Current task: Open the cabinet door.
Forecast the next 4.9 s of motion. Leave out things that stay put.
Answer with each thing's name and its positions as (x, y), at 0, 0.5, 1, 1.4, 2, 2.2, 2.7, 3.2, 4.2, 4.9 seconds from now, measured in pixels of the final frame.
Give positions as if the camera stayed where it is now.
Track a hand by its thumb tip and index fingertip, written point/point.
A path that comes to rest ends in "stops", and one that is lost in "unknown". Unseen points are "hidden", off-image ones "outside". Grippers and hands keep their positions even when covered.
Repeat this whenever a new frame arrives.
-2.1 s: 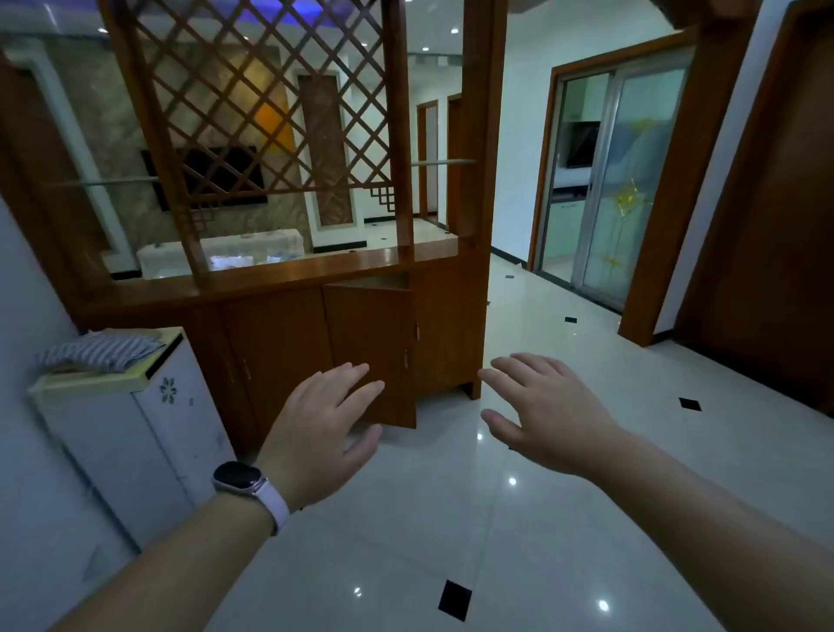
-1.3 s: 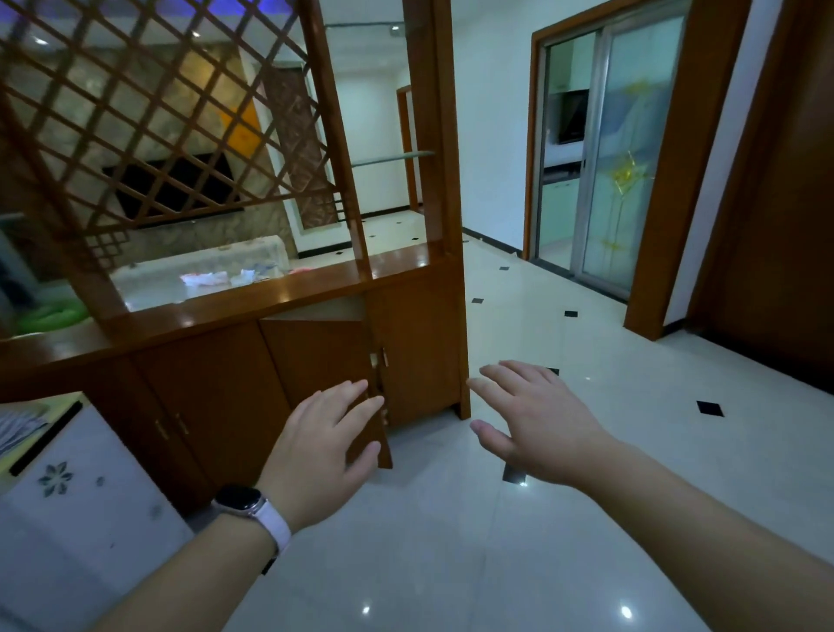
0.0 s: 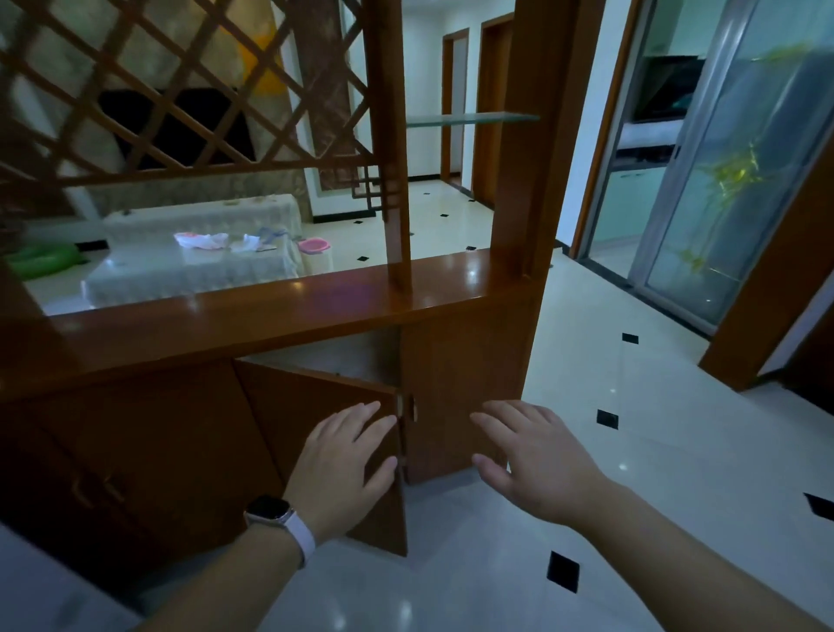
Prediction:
brown wooden cabinet door: (302, 427) (302, 427) (302, 427) (307, 433) (312, 435) (312, 431) (310, 431) (307, 429) (297, 445) (260, 492)
brown wooden cabinet door: (463, 384) (463, 384) (463, 384) (463, 384) (483, 372) (484, 371) (488, 375) (489, 382) (506, 400) (534, 400)
left hand: (393, 457)/(392, 417) (431, 385)/(422, 364) (386, 377)/(380, 369) (378, 383)/(370, 384) (378, 384)/(370, 383) (378, 381)/(371, 380) (376, 381)/(368, 385) (373, 386)/(368, 391) (363, 449)/(362, 445) (264, 505)/(252, 484)
right hand: (473, 453)/(473, 417) (494, 372)/(485, 355) (437, 364)/(431, 352) (414, 373)/(411, 366) (400, 364)/(395, 352) (404, 356)/(400, 347) (420, 372)/(408, 362) (429, 354)/(409, 349) (500, 407)/(504, 404) (547, 416)/(544, 407)

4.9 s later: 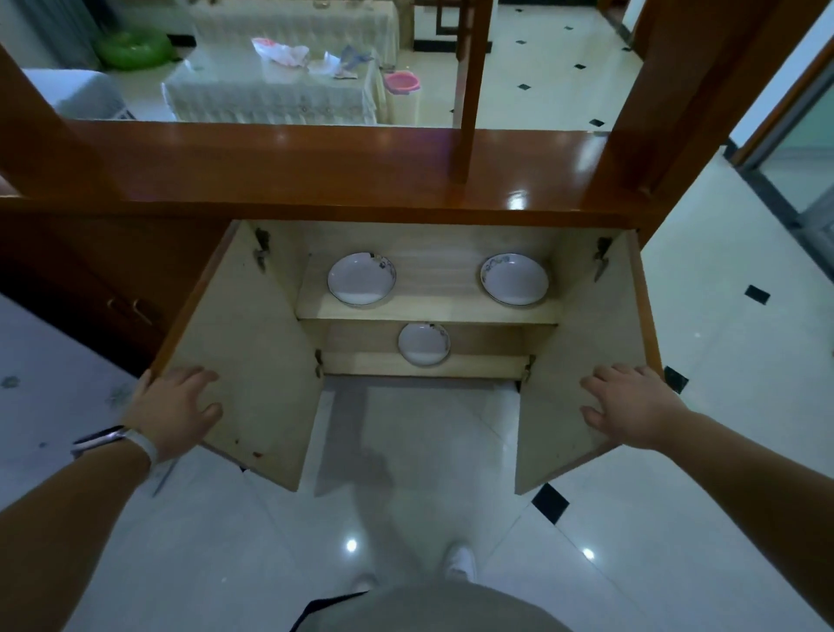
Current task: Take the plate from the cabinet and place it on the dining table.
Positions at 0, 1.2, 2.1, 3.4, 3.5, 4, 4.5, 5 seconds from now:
brown wooden cabinet door: (254, 365) (218, 347) stops
brown wooden cabinet door: (586, 352) (626, 348) stops
white plate with cartoon print: (361, 279) (361, 279) (361, 279) (358, 276) (358, 275) (360, 278) (396, 289) (447, 291)
left hand: (216, 404)/(212, 376) (263, 385)/(265, 357) (326, 320)/(316, 311) (340, 304)/(335, 301) (341, 302)/(339, 298) (344, 303)/(341, 300) (367, 310)/(368, 301) (413, 310)/(417, 298)
right hand: (581, 408)/(585, 391) (398, 381)/(407, 354) (403, 306)/(402, 291) (379, 297)/(382, 298) (379, 298)/(383, 294) (385, 303)/(387, 288) (429, 315)/(428, 300) (481, 326)/(483, 313)

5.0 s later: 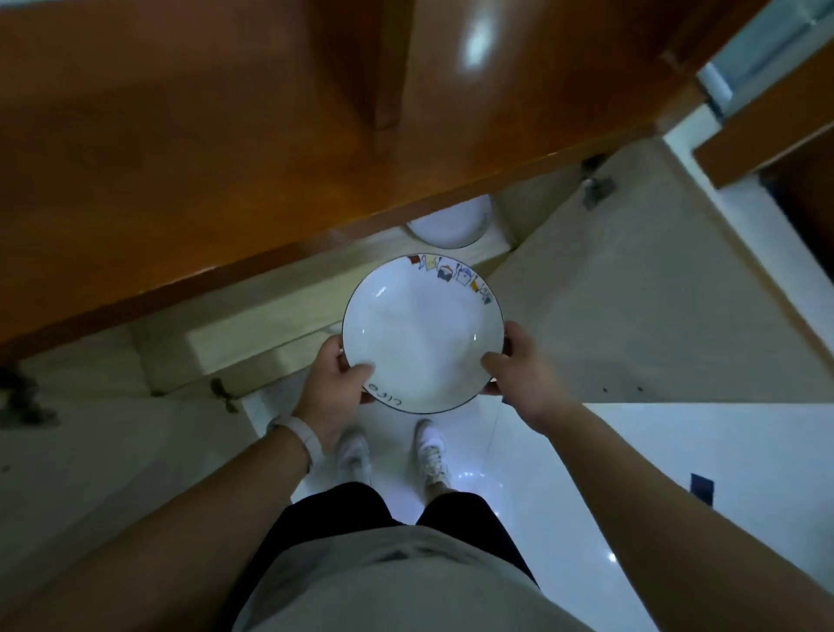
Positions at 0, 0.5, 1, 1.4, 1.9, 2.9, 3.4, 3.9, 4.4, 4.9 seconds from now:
white plate with cartoon print: (424, 334) (567, 396) (803, 594) outside outside outside outside outside outside outside
left hand: (369, 363)/(365, 340) (486, 399)/(498, 368) (672, 532)/(714, 515) outside outside outside outside outside outside outside
right hand: (487, 361)/(476, 332) (619, 465)/(614, 419) outside outside outside outside outside outside outside outside

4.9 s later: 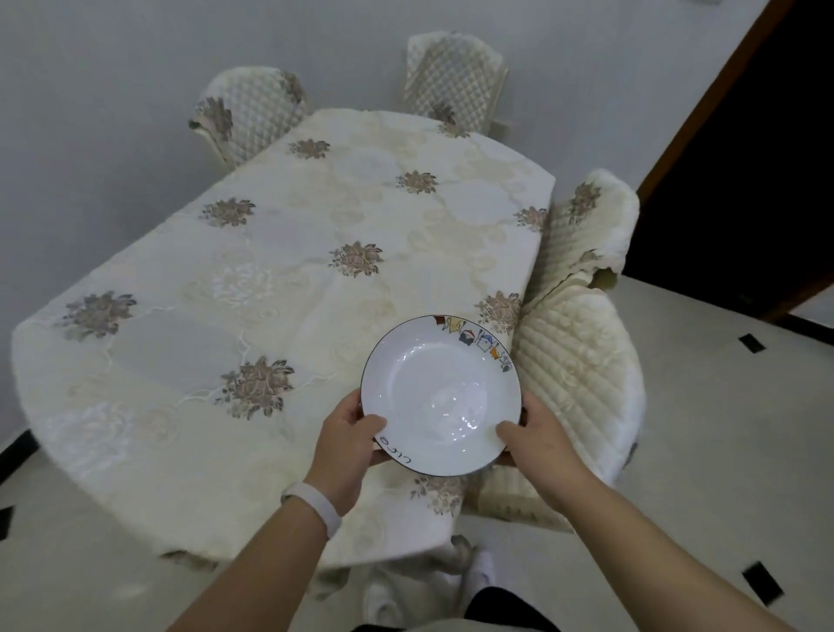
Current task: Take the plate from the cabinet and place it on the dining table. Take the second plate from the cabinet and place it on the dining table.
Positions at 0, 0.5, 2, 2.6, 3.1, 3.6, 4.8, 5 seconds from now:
white plate with cartoon print: (440, 395) (453, 335) (441, 314) (441, 314) (441, 314) (441, 314) hidden hidden
left hand: (380, 426)/(389, 390) (407, 360)/(410, 329) (396, 324)/(382, 311) (431, 351)/(429, 327) (557, 421)/(561, 387) outside unknown
right hand: (501, 432)/(488, 396) (502, 359)/(492, 337) (500, 318)/(498, 309) (533, 352)/(537, 328) (666, 462)/(666, 426) outside unknown

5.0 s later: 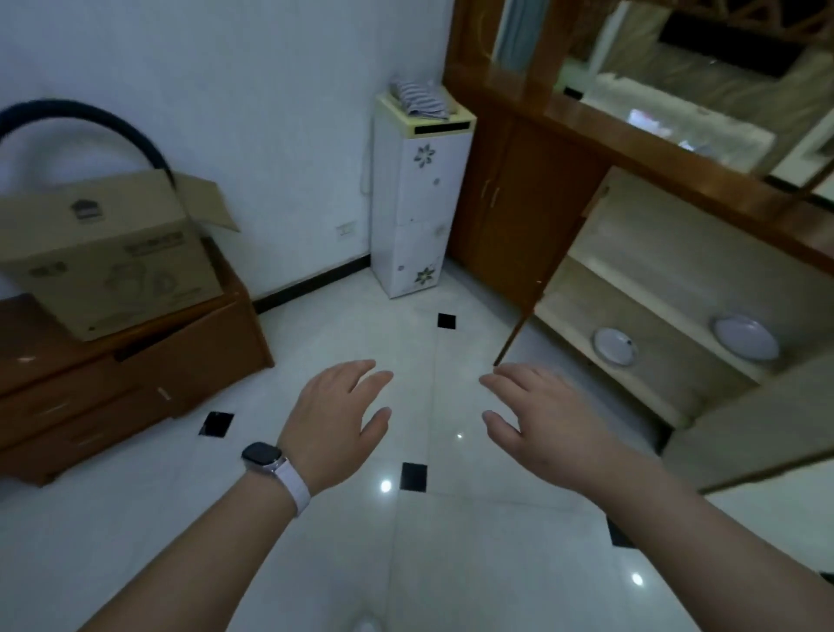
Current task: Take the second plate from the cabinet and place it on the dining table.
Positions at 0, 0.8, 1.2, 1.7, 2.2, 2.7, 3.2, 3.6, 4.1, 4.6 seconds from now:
left hand: (384, 413)/(384, 377) (629, 343)/(628, 324) (705, 321)/(715, 303) (706, 281)/(716, 270) (697, 236)/(707, 237) (716, 245)/(729, 248) (725, 287)/(734, 290) (722, 316)/(727, 319) (708, 325)/(707, 326) (714, 326)/(718, 327)
right hand: (485, 410)/(482, 376) (707, 356)/(697, 344) (773, 345)/(770, 334) (769, 305)/(773, 300) (744, 257)/(752, 260) (757, 261)/(765, 268) (767, 309)/(777, 314) (753, 340)/(760, 346) (750, 342)/(750, 355) (740, 351)/(751, 357)

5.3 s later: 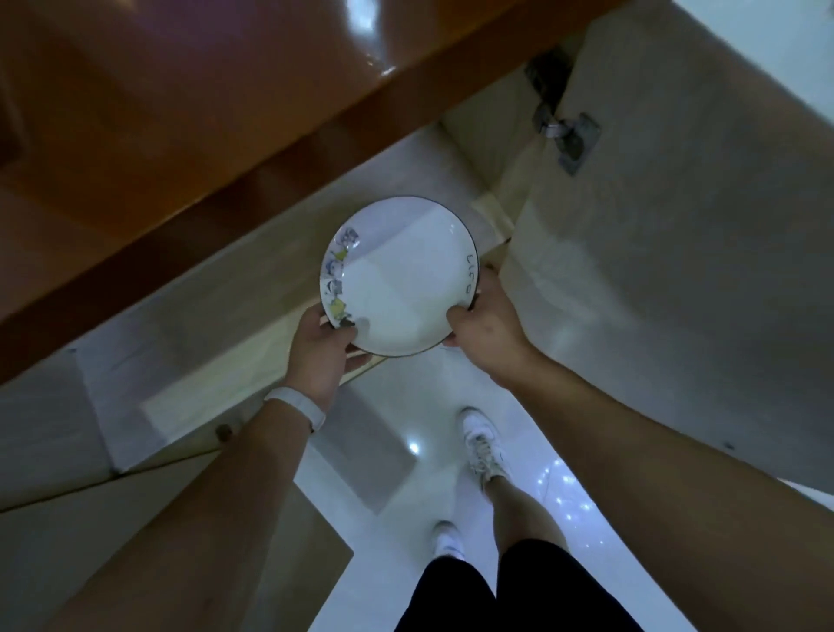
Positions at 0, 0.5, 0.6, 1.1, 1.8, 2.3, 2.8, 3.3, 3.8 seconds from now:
white plate with cartoon print: (399, 276) (375, 541) outside hidden hidden hidden hidden hidden hidden
left hand: (355, 330)/(349, 305) (311, 543)/(293, 490) (296, 627)/(276, 561) unknown
right hand: (457, 314)/(455, 276) (509, 557)/(477, 498) outside/(488, 613) unknown

